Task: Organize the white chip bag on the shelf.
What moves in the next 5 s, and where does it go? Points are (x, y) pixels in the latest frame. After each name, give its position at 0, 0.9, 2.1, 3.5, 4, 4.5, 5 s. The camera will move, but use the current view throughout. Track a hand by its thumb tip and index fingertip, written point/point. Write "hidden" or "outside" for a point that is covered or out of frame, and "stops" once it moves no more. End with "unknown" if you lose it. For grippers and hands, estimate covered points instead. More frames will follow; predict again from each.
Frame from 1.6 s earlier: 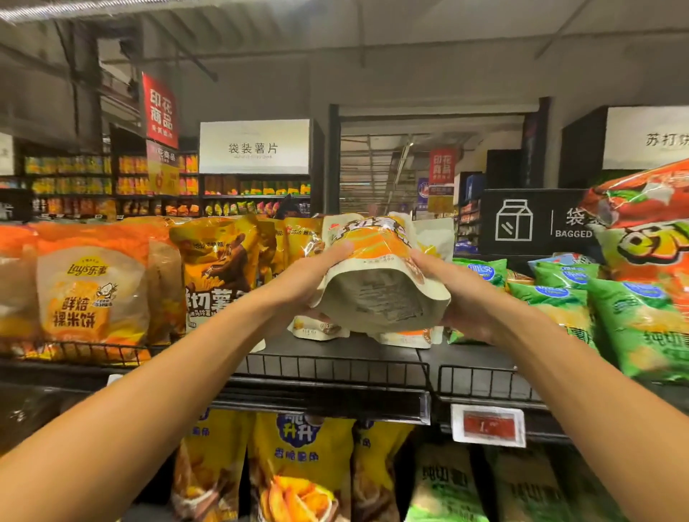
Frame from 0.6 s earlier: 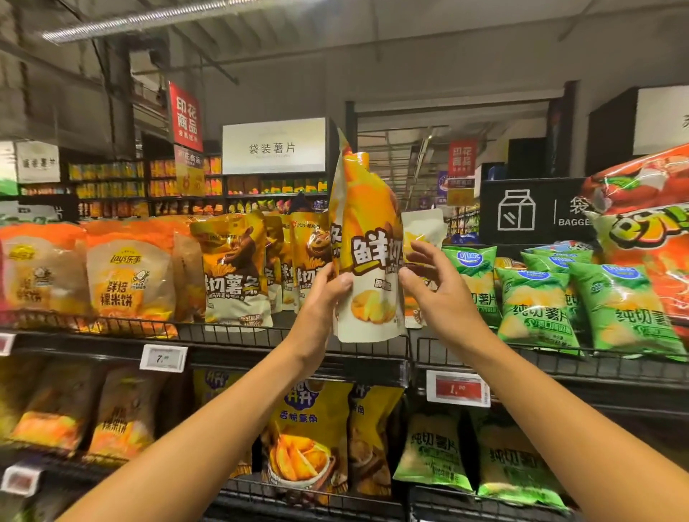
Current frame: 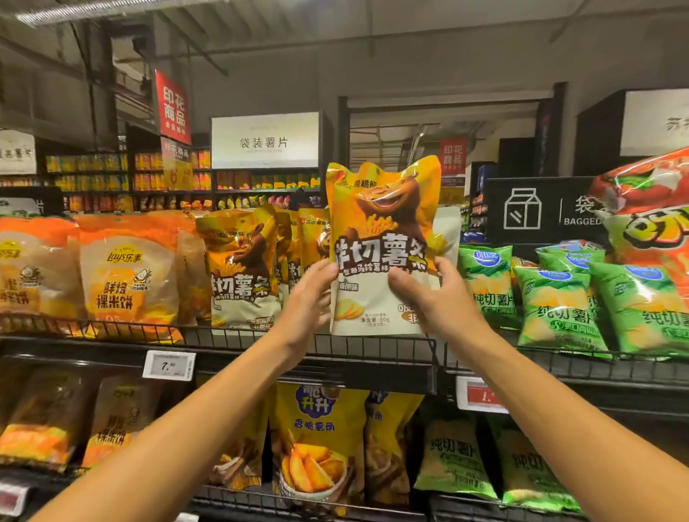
white and yellow potato fries pouch: (383, 250) (350, 246) (304, 226) (344, 274) stops
left hand: (341, 267)/(344, 261) (326, 268)/(313, 251) (290, 267)/(313, 257) (317, 288)/(312, 279) (253, 278)/(250, 255) (223, 302)/(210, 282) (232, 296)/(225, 264)
right hand: (388, 271)/(413, 254) (369, 274)/(387, 252) (342, 264)/(364, 247) (354, 298)/(380, 276) (347, 272)/(353, 251) (242, 296)/(274, 266) (248, 294)/(284, 269)

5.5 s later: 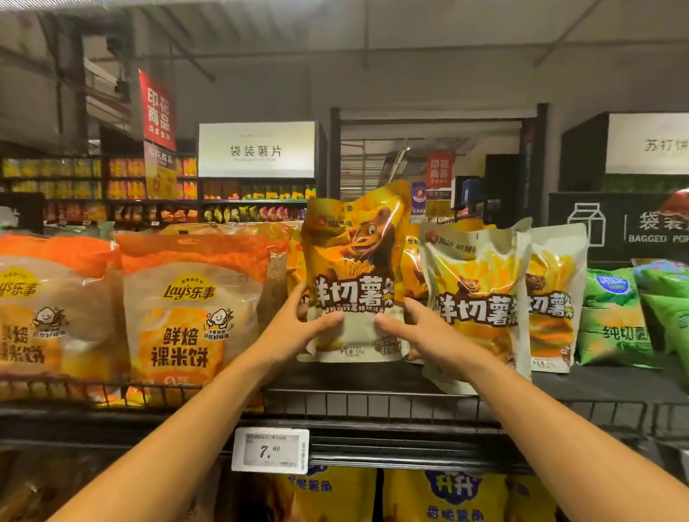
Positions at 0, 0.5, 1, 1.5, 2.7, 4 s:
white and yellow potato fries pouch: (355, 276) (362, 283) (360, 303) (357, 264) (354, 296) (379, 243)
left hand: (348, 317)/(318, 278) (339, 337)/(329, 291) (331, 330)/(324, 289) (339, 330)/(320, 285) (302, 283)/(324, 288) (326, 311)/(327, 296)
right hand: (374, 315)/(387, 295) (365, 338)/(376, 294) (367, 339)/(369, 307) (375, 319)/(389, 278) (409, 279)/(382, 296) (402, 291)/(417, 261)

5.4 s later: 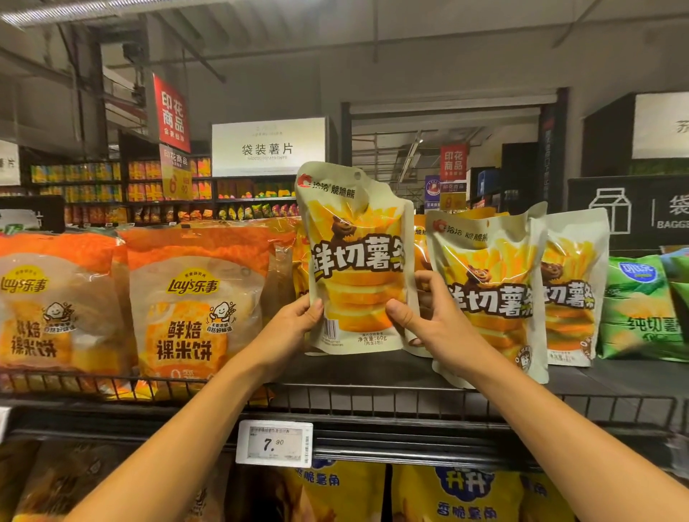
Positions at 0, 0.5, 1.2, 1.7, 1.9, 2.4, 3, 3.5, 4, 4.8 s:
white and yellow potato fries pouch: (358, 260) (360, 263) (373, 281) (367, 266) (364, 262) (360, 278) (357, 298) (358, 266) (362, 266) (364, 296)
left hand: (323, 301)/(341, 297) (323, 303)/(339, 293) (331, 315)/(341, 286) (332, 303)/(338, 280) (329, 298)/(336, 282) (322, 294)/(344, 303) (319, 283)/(343, 296) (328, 292)/(339, 294) (334, 299)/(336, 281) (352, 338)/(339, 296)
right hand: (390, 304)/(402, 280) (386, 308)/(400, 271) (379, 336)/(389, 282) (379, 333)/(395, 280) (382, 321)/(397, 275) (408, 289)/(391, 280) (413, 285)/(388, 311) (404, 292)/(395, 273) (394, 302)/(388, 282) (377, 332)/(383, 309)

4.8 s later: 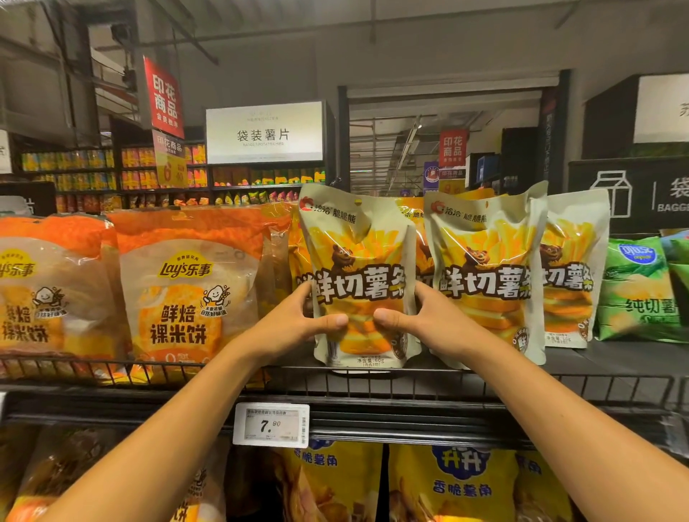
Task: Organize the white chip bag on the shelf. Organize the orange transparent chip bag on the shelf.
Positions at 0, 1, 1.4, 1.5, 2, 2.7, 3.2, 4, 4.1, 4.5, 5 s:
orange transparent Lay's rice cracker bag: (189, 295) (189, 295) (189, 295) (189, 295) (189, 295) (197, 296) (207, 245) (236, 264) (236, 263) (232, 259) (235, 280)
left hand: (349, 321)/(336, 280) (352, 321)/(320, 272) (353, 325)/(310, 273) (346, 331)/(306, 280) (181, 380)/(194, 357) (137, 338)/(128, 306) (155, 306)/(147, 249) (185, 316)/(214, 289) (186, 316)/(213, 290) (186, 323)/(209, 290) (185, 335)/(202, 289)
right hand: (373, 314)/(380, 292) (376, 301)/(411, 247) (380, 290)/(419, 232) (383, 286)/(417, 229) (353, 316)/(343, 280) (190, 350)/(244, 296) (206, 285)/(242, 257) (236, 291)/(261, 275) (244, 293)/(260, 277) (239, 300)/(258, 270) (247, 333)/(238, 283)

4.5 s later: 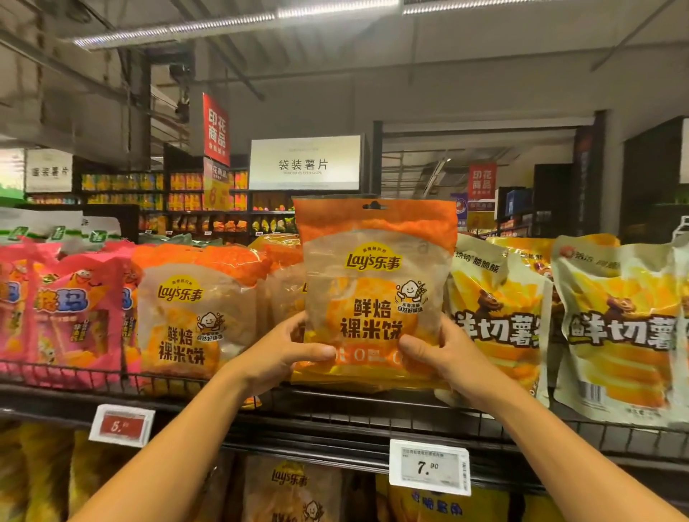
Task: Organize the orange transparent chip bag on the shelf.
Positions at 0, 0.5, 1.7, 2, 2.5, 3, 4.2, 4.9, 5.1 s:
orange transparent Lay's rice cracker bag: (374, 294) (375, 315) (374, 297) (376, 293) (382, 281) (412, 243) (394, 262) (391, 269) (393, 270)
left hand: (334, 355)/(337, 322) (333, 367)/(336, 321) (333, 346)/(341, 322) (335, 328)/(342, 304) (333, 264)/(347, 284) (396, 286)/(376, 241) (335, 302)/(359, 295) (345, 329)/(351, 293) (346, 333)/(351, 292)
right hand: (403, 337)/(400, 307) (394, 369)/(384, 318) (417, 318)/(398, 311) (424, 305)/(411, 285) (434, 258)/(421, 277) (448, 261)/(436, 245) (442, 299)/(431, 283) (423, 321)/(415, 290) (421, 329)/(417, 295)

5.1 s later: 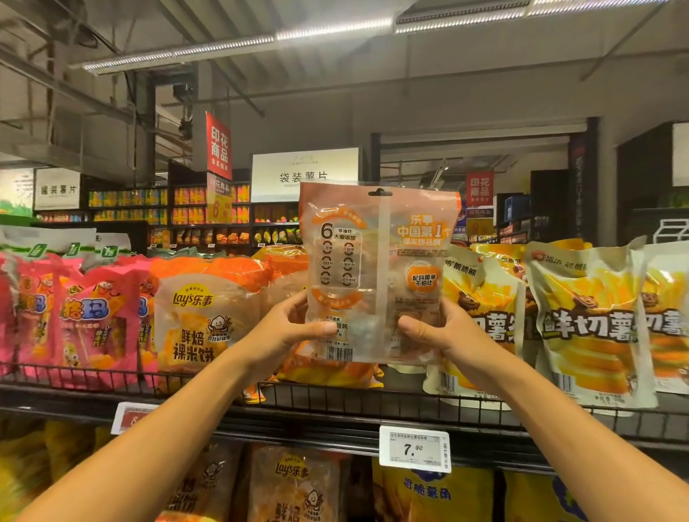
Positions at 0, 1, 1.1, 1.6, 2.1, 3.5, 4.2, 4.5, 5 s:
orange transparent Lay's rice cracker bag: (378, 274) (369, 289) (368, 289) (371, 298) (376, 293) (373, 289) (338, 270) (334, 279) (363, 279)
left hand: (337, 330)/(342, 295) (328, 357)/(328, 307) (328, 353)/(326, 305) (334, 334)/(340, 314) (336, 303)/(338, 279) (353, 331)/(337, 279) (326, 316)/(326, 291) (326, 320)/(323, 297) (329, 317)/(329, 296)
right hand: (403, 325)/(401, 297) (399, 353)/(396, 306) (399, 345)/(398, 303) (412, 313)/(401, 302) (419, 290)/(403, 287) (414, 315)/(416, 291) (365, 346)/(375, 281) (359, 349)/(367, 286) (409, 336)/(412, 290)

